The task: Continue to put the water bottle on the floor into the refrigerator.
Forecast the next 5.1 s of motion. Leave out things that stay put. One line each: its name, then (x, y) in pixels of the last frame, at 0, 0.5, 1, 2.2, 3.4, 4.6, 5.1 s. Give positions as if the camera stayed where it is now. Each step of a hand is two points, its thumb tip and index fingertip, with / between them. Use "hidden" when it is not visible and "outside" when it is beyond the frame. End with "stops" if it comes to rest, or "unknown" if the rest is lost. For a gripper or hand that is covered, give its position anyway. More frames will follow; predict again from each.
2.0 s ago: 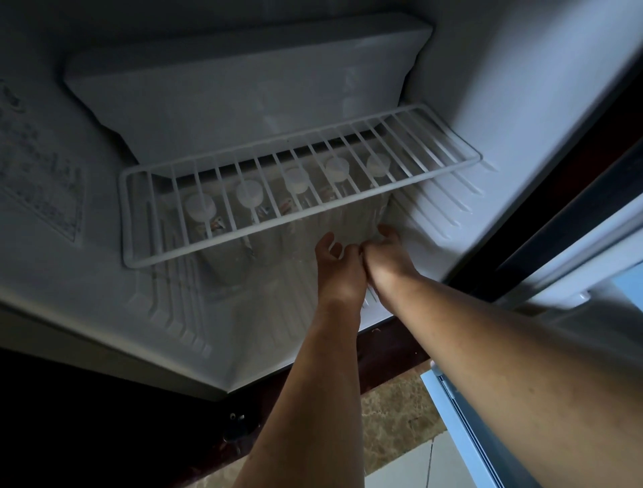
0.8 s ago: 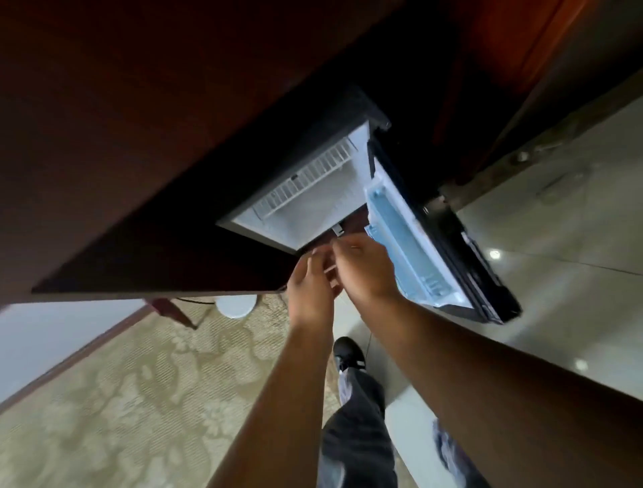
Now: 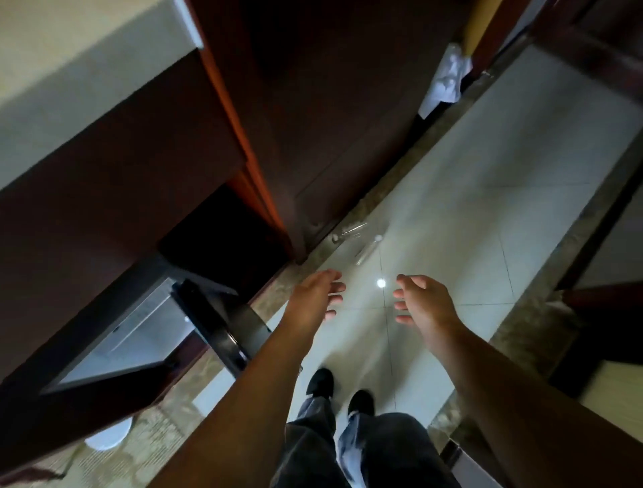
clear water bottle with white cap: (349, 232) (349, 232) (349, 232) (387, 213) (98, 460) (138, 333) (135, 332)
clear water bottle with white cap: (369, 250) (369, 250) (369, 250) (411, 214) (131, 437) (152, 319) (145, 322)
left hand: (333, 273)/(343, 277) (386, 215)/(381, 222) (362, 241)/(352, 234) (394, 220)/(374, 222) (114, 453)/(77, 457) (148, 328)/(126, 330) (147, 332)/(140, 336)
right hand: (399, 276)/(397, 280) (419, 212)/(417, 220) (374, 237)/(382, 242) (408, 221)/(416, 205) (135, 453)/(140, 404) (153, 326)/(157, 308) (152, 326)/(155, 314)

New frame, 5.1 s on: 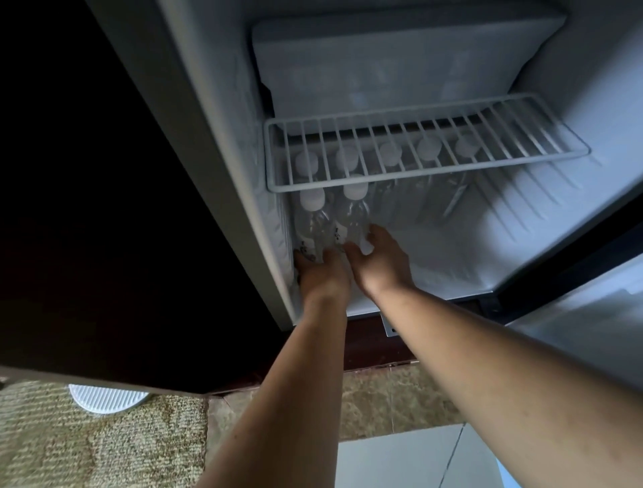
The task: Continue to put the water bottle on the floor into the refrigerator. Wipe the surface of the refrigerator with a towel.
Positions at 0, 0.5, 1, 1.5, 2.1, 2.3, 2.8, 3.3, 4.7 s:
gray mini fridge door: (593, 327) (593, 327) (593, 327) (593, 327) (548, 295) (492, 286) (477, 236) (426, 251) (426, 251)
left hand: (322, 249)/(296, 251) (322, 256)/(311, 269) (323, 285)/(359, 309) unknown
right hand: (349, 241)/(362, 226) (356, 245)/(377, 238) (368, 270)/(363, 280) unknown

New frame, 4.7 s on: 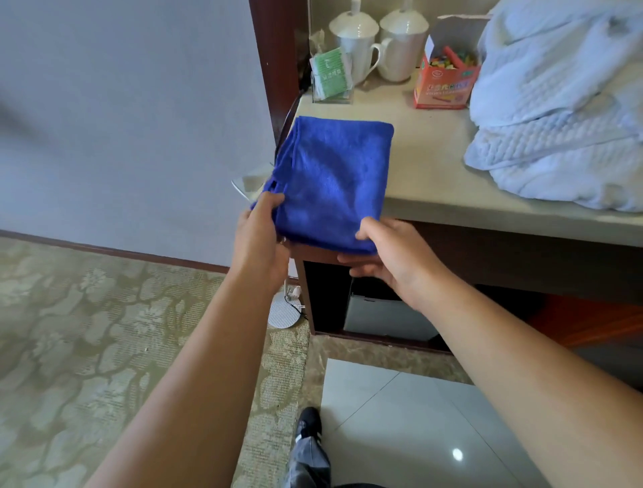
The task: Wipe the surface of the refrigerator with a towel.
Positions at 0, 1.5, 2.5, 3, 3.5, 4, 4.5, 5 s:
blue towel: (332, 183) (375, 329) (396, 291) (384, 283) (416, 286) (377, 271) (437, 280) (405, 277)
left hand: (287, 197)/(289, 194) (363, 317)/(352, 314) (378, 287)/(380, 275) (408, 284)/(391, 264) (434, 289)/(421, 269) (396, 271)/(382, 255) (456, 283)/(448, 264) (420, 278)/(414, 263)
right hand: (359, 234)/(352, 235) (388, 327)/(385, 313) (406, 283)/(418, 264) (430, 289)/(426, 276) (449, 300)/(444, 287) (462, 294)/(457, 282) (486, 302)/(483, 290) (485, 306)/(482, 293)

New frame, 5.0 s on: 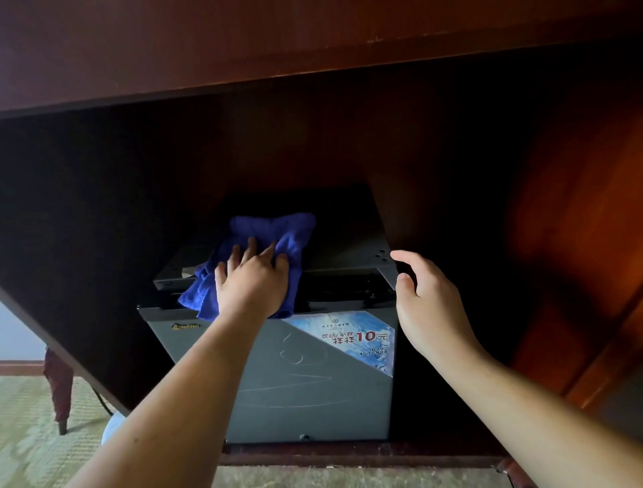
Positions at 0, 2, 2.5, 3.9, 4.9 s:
blue towel: (253, 262) (319, 252) (218, 250) (331, 217) (238, 218)
left hand: (278, 255)/(273, 238) (321, 253)/(312, 237) (207, 259)/(214, 251) (328, 219)/(323, 207) (225, 231)/(234, 217)
right hand: (408, 272)/(395, 249) (334, 263)/(336, 236) (220, 262)/(226, 243) (334, 223)/(338, 206) (232, 224)/(237, 212)

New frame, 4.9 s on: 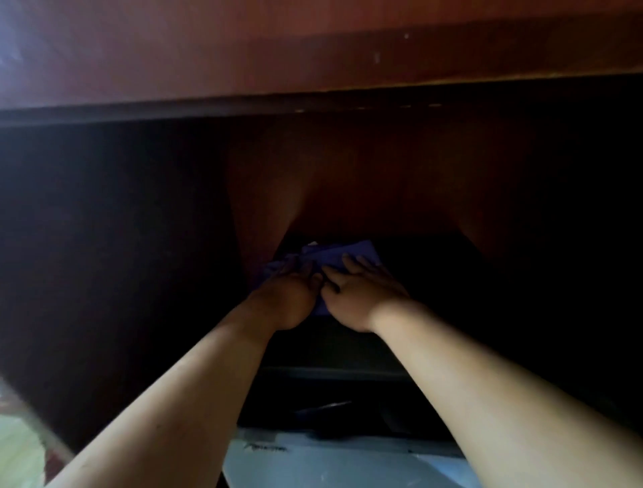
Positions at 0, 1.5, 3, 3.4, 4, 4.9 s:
blue towel: (321, 270) (410, 384) (454, 359) (402, 395) (464, 433) outside
left hand: (303, 286)/(311, 266) (416, 426)/(371, 378) (449, 370)/(404, 338) (396, 426)/(357, 365) (464, 466)/(424, 421) outside
right hand: (321, 281)/(320, 262) (435, 430)/(411, 359) (479, 376)/(458, 321) (437, 447)/(413, 371) outside/(488, 459) outside

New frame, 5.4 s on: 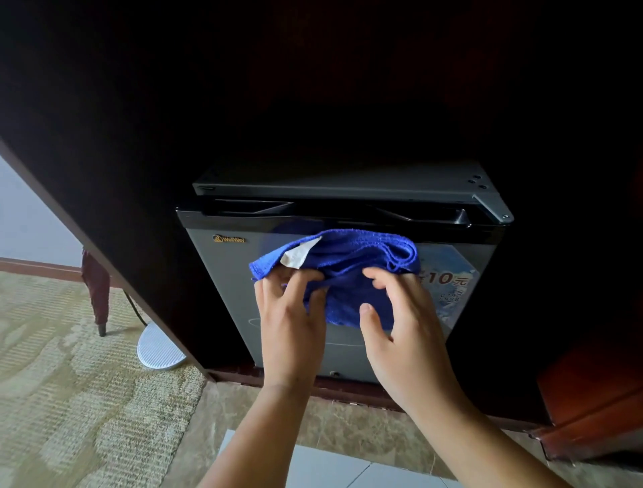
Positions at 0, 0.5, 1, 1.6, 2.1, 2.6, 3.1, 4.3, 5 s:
blue towel: (342, 272) (275, 287) (289, 340) (344, 330) (391, 258) (408, 312) (378, 358) (276, 353) (406, 361)
left hand: (315, 288)/(313, 277) (263, 305)/(258, 295) (283, 355)/(280, 348) (335, 339)/(335, 331) (370, 280)/(368, 271) (382, 330)/(383, 323) (359, 374)/(361, 377) (268, 360)/(259, 351) (393, 373)/(378, 391)
right hand: (364, 303)/(363, 270) (303, 320)/(295, 283) (315, 370)/(303, 336) (371, 360)/(370, 325) (425, 297)/(429, 260) (445, 344)/(444, 320) (409, 380)/(400, 364) (302, 362)/(298, 352) (432, 366)/(430, 360)

